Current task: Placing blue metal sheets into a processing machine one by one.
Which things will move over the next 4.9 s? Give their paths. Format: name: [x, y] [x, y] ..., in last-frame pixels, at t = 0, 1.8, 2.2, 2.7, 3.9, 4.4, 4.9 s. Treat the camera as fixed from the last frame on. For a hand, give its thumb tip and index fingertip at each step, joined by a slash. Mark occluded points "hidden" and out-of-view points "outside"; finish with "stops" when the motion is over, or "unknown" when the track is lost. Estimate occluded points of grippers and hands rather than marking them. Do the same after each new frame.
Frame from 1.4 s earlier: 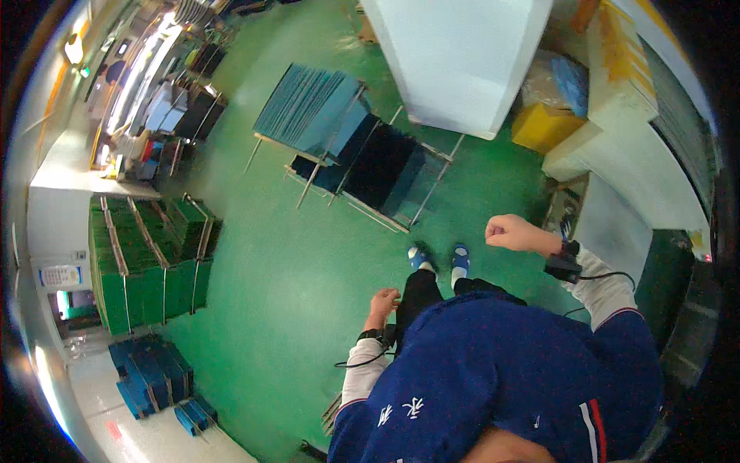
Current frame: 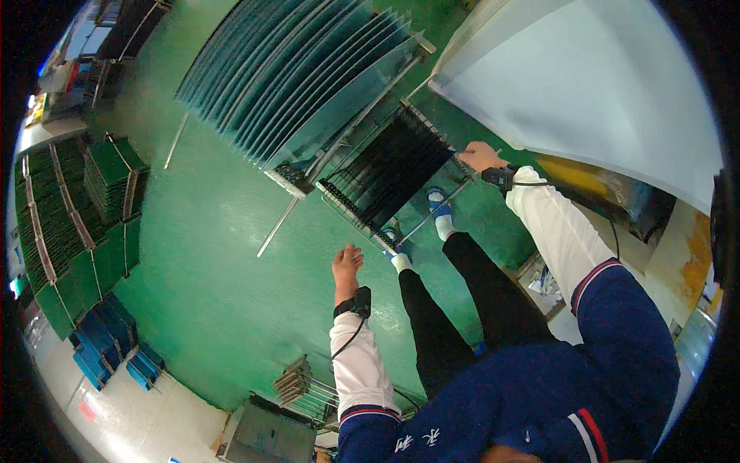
metal rack of dark blue sheets: [393, 176] [399, 210] [432, 234] [495, 276] [570, 335] [589, 336] [617, 300]
left hand: [349, 245]/[353, 246] [330, 243]/[341, 246] [345, 256]/[354, 261] [398, 267]/[398, 270] [627, 304]/[620, 304] [640, 294]/[636, 293] [650, 277]/[645, 278]
right hand: [459, 153]/[470, 157] [448, 152]/[451, 165] [504, 197]/[499, 189] [565, 269]/[566, 251] [541, 375]/[542, 369] [564, 385]/[558, 375] [614, 336]/[603, 334]

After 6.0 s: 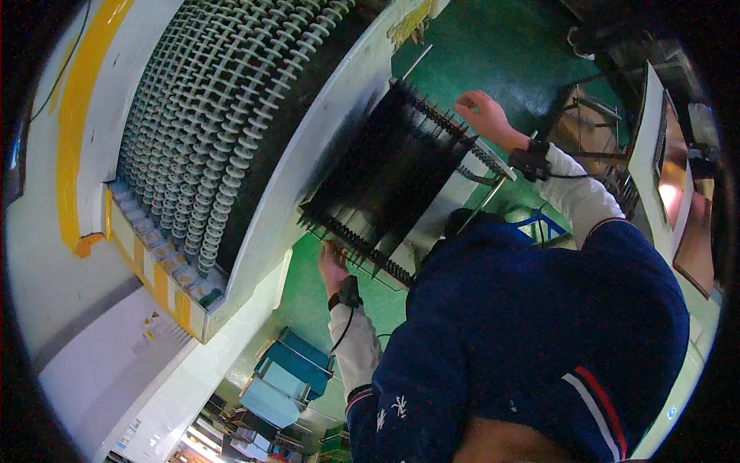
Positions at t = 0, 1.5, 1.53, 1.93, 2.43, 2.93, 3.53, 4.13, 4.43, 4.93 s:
blue metal sheet: hidden [415, 239] [414, 242] [352, 207] [323, 188] [221, 124] [149, 109] stops
left hand: [329, 244]/[332, 239] [387, 303]/[395, 297] [387, 303]/[396, 297] [390, 301]/[398, 296] [400, 309]/[406, 303] [404, 313]/[410, 307] [407, 314]/[412, 308] [413, 315]/[417, 308] [414, 303]/[417, 303] [402, 300]/[408, 296]
right hand: [455, 112]/[461, 108] [431, 213]/[428, 202] [430, 214]/[427, 202] [413, 153]/[402, 137] [361, 120]/[353, 117] [263, 76]/[258, 81] [207, 138]/[196, 125] [203, 121]/[198, 102] [271, 178]/[256, 169] [428, 203]/[415, 191]

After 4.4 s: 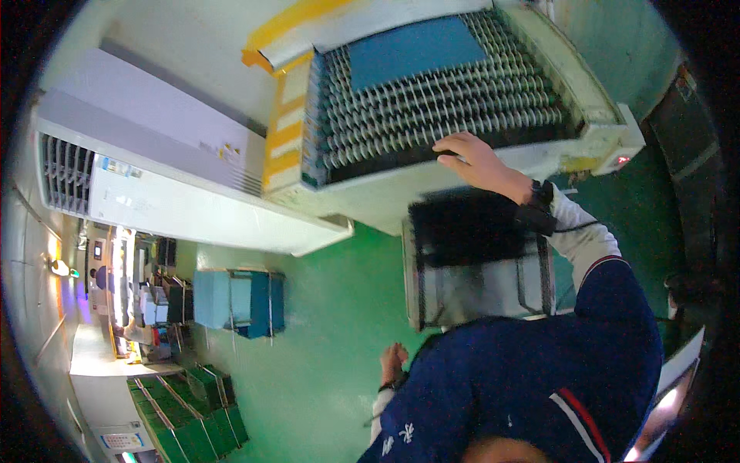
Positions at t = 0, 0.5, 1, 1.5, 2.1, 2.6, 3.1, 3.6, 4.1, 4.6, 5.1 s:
blue metal sheet: hidden [475, 270] [468, 275] [460, 270] [460, 269] [476, 249] [462, 149] [449, 110] [435, 103] [433, 96] [435, 86]
right hand: [444, 161]/[441, 149] [496, 274]/[495, 261] [488, 281]/[484, 262] [483, 265]/[483, 254] [488, 258]/[491, 252] [530, 211]/[529, 190] [535, 160]/[527, 162] [497, 140]/[492, 144] [462, 138]/[457, 119] [449, 137]/[445, 117] [447, 128]/[442, 109]

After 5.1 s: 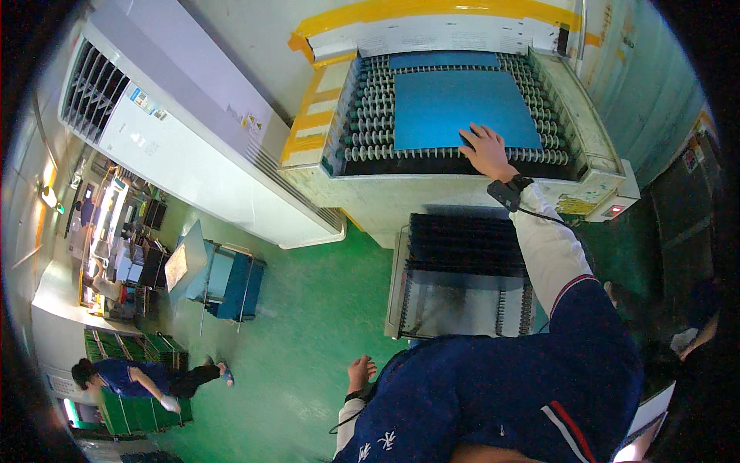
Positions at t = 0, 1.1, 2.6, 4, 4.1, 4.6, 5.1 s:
blue metal sheet: [462, 110] [464, 93] stops
right hand: [465, 149]/[464, 131] [469, 202]/[471, 196] [466, 227]/[476, 231] [469, 229]/[475, 229] [470, 230]/[474, 230] [470, 231]/[473, 229] [478, 227]/[479, 225]

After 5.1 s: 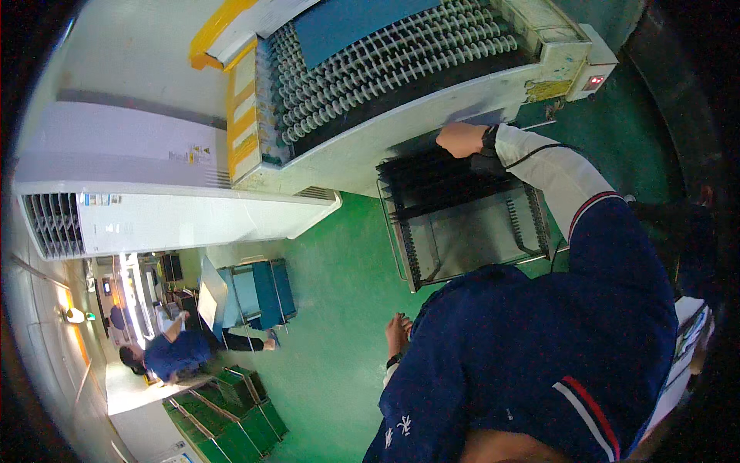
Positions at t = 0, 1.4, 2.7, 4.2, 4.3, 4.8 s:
blue metal sheet: hidden [458, 215] [459, 218] [384, 64] [382, 63] [378, 58]
left hand: [401, 315]/[404, 314] [391, 304]/[398, 306] [389, 311]/[395, 313] [388, 308]/[394, 308] stops
right hand: [453, 147]/[454, 144] [478, 233]/[466, 212] [476, 209]/[476, 208] [419, 111]/[419, 116] [412, 116]/[414, 123] [407, 110]/[397, 89]

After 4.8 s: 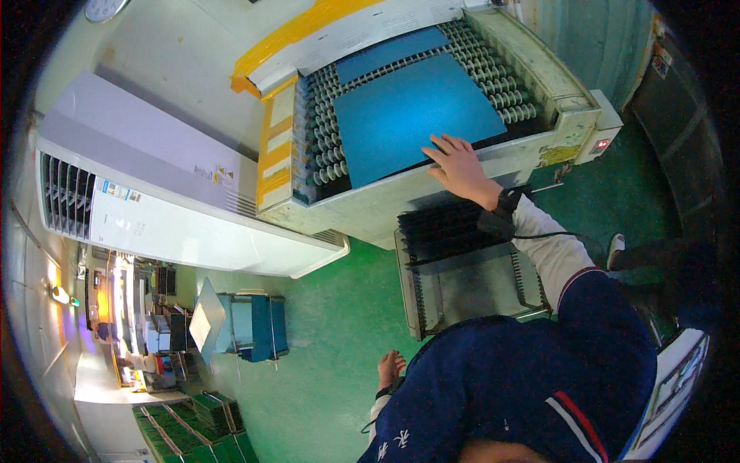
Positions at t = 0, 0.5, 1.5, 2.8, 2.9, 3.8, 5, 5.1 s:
left hand: [392, 351]/[397, 352] [392, 355]/[397, 357] [396, 351]/[401, 352] [417, 292]/[398, 281] [419, 292]/[398, 281] [420, 294]/[403, 284] [414, 277]/[400, 269] [414, 275]/[403, 269]
right hand: [435, 168]/[428, 148] [433, 161]/[429, 141] [476, 283]/[467, 259] [521, 320]/[526, 336] [519, 323]/[523, 339] [520, 329]/[523, 330] [527, 247]/[534, 227] [536, 236]/[549, 217]

